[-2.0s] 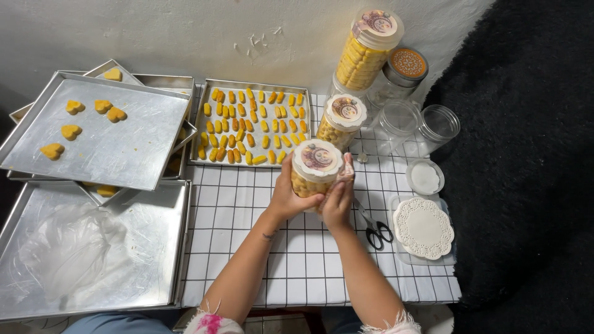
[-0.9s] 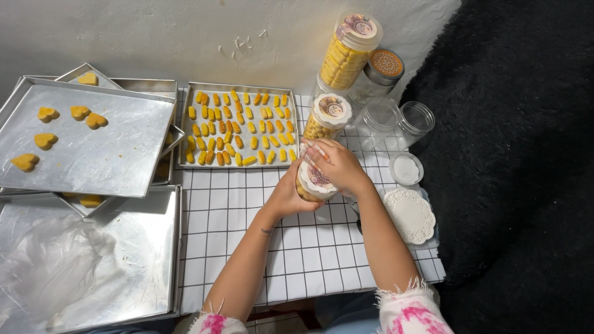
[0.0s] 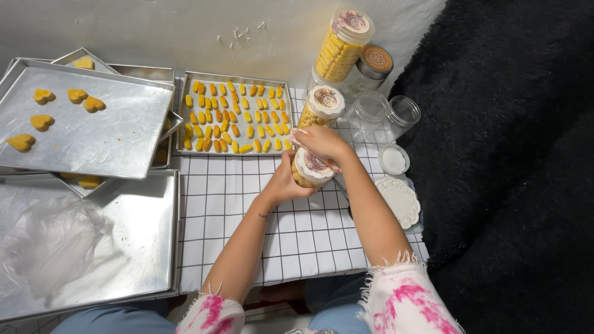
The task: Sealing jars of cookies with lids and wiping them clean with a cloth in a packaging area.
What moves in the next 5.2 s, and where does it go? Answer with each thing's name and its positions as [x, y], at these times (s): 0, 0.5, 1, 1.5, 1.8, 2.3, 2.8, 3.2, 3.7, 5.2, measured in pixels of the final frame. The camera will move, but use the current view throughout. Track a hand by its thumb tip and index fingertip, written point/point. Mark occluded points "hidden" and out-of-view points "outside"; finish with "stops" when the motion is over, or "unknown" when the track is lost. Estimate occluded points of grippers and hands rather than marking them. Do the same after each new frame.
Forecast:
clear cookie jar with decorated lid: [311, 171] [308, 167] [305, 165] [305, 165] [302, 165] [306, 165] [310, 165] [311, 162] [301, 159] [288, 162]
orange and white checked cloth: [302, 140] [326, 150] [330, 155] [331, 158] [319, 174] [331, 159] [329, 168] [336, 158] [319, 172] [312, 197]
left hand: [316, 194]/[299, 158] [314, 192]/[290, 154] [307, 180]/[292, 144] [314, 183]/[294, 148] [304, 182]/[283, 147] [295, 171]/[288, 145] [287, 161]/[291, 152] [327, 190]/[296, 140] [314, 176]/[284, 142] [281, 163]/[282, 132]
right hand: [294, 135]/[295, 139] [321, 135]/[308, 138] [341, 158]/[325, 142] [342, 160]/[330, 140] [333, 152]/[316, 141] [344, 159]/[330, 143] [342, 149]/[326, 139] [347, 153]/[333, 139] [334, 152]/[320, 137] [301, 147]/[281, 147]

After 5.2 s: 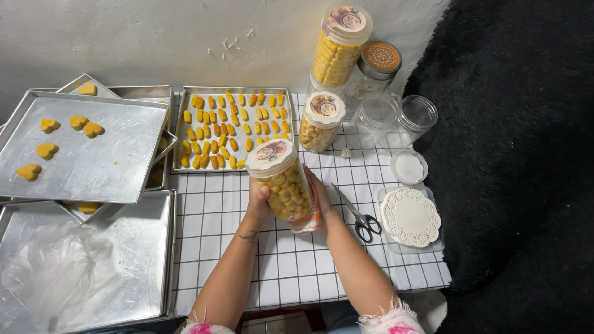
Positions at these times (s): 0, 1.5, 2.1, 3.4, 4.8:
clear cookie jar with decorated lid: [281, 181] [288, 173] [277, 167] [277, 173] [272, 163]
orange and white checked cloth: [309, 218] [307, 202] [298, 199] [301, 210] [299, 189]
left hand: [270, 185]/[276, 147] [298, 189]/[273, 151] [291, 183]/[258, 154] [302, 193]/[251, 159] [283, 174]/[247, 148]
right hand: [296, 164]/[276, 164] [319, 171]/[306, 157] [308, 172]/[297, 159] [305, 157]/[288, 159] [304, 180]/[310, 157]

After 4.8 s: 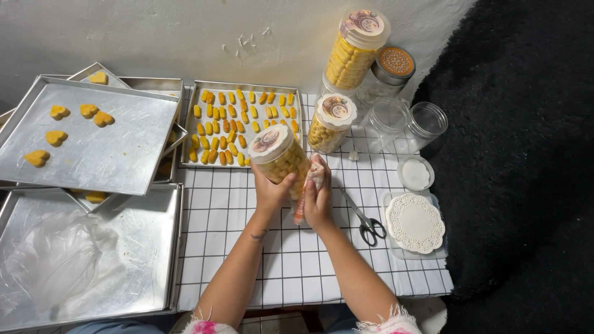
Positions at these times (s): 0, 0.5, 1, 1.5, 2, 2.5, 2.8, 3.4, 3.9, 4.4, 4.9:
clear cookie jar with decorated lid: [281, 161] [295, 174] [302, 177] [300, 172] [301, 172] [297, 171] [307, 181] [304, 162] [302, 173] stops
orange and white checked cloth: [308, 188] [316, 199] [322, 203] [317, 201] [316, 201] [314, 200] [327, 209] [321, 200] stops
left hand: [292, 173]/[257, 145] [307, 196]/[278, 153] [313, 199]/[284, 156] [314, 191]/[282, 154] [316, 193]/[286, 154] [312, 192]/[282, 155] [314, 201]/[295, 154] [292, 172]/[278, 142] [312, 190]/[284, 146] [312, 189]/[285, 150] [313, 189]/[285, 151]
right hand: [313, 180]/[320, 157] [328, 170]/[311, 161] [328, 162]/[316, 149] [334, 174]/[322, 159] [333, 176]/[323, 159] [327, 170]/[312, 156] [318, 160]/[306, 162] [338, 159]/[324, 150] [333, 171]/[321, 155] [327, 177]/[326, 154] [332, 171]/[324, 152]

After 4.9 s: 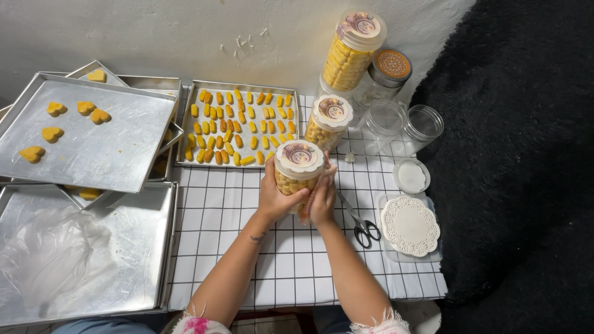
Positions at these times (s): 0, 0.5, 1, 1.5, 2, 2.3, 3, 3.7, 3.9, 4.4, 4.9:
clear cookie jar with decorated lid: [298, 173] [293, 170] [275, 172] [279, 172] [276, 164] [297, 178] [314, 183] [311, 192] [313, 188] [318, 187] [319, 181]
orange and white checked cloth: [313, 197] [306, 197] [295, 212] [299, 210] [293, 206] [317, 207] [356, 181] [319, 183] [326, 170] [338, 181] [340, 188]
left hand: [308, 190]/[281, 152] [308, 186]/[275, 150] [289, 189]/[251, 153] [299, 194]/[257, 158] [295, 179]/[257, 148] [306, 199]/[281, 153] [322, 208]/[303, 159] [321, 216]/[309, 161] [315, 213]/[298, 168] [308, 208]/[307, 166] [308, 187]/[309, 162]
right hand: [327, 172]/[320, 153] [318, 181]/[320, 158] [308, 161]/[286, 162] [316, 165]/[295, 165] [300, 187]/[307, 162] [331, 165]/[312, 159] [357, 190]/[377, 179] [287, 163]/[294, 172] [289, 150]/[295, 163] [334, 149]/[318, 150] [358, 165]/[353, 155]

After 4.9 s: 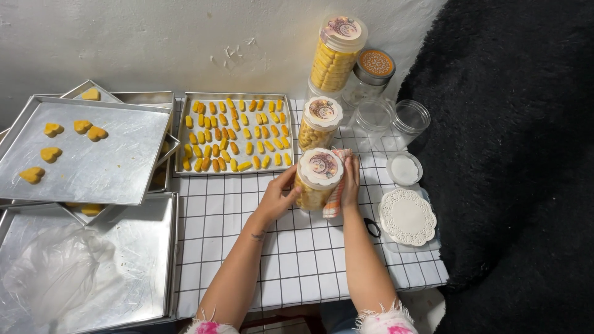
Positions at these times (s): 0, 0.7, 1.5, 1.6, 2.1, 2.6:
clear cookie jar with decorated lid: [316, 179] [286, 170] [278, 170] [276, 170] [281, 172] [274, 168]
orange and white checked cloth: [337, 185] [309, 193] [308, 188] [303, 200] [307, 190] [309, 184]
left hand: [306, 185]/[305, 162] [303, 183]/[277, 156] [301, 186]/[270, 168] [301, 186]/[265, 166] [302, 189]/[271, 168] [294, 182]/[262, 165]
right hand: [353, 161]/[347, 153] [318, 168]/[308, 162] [321, 164]/[305, 160] [313, 159]/[297, 156] [318, 159]/[303, 157] [313, 167]/[310, 166]

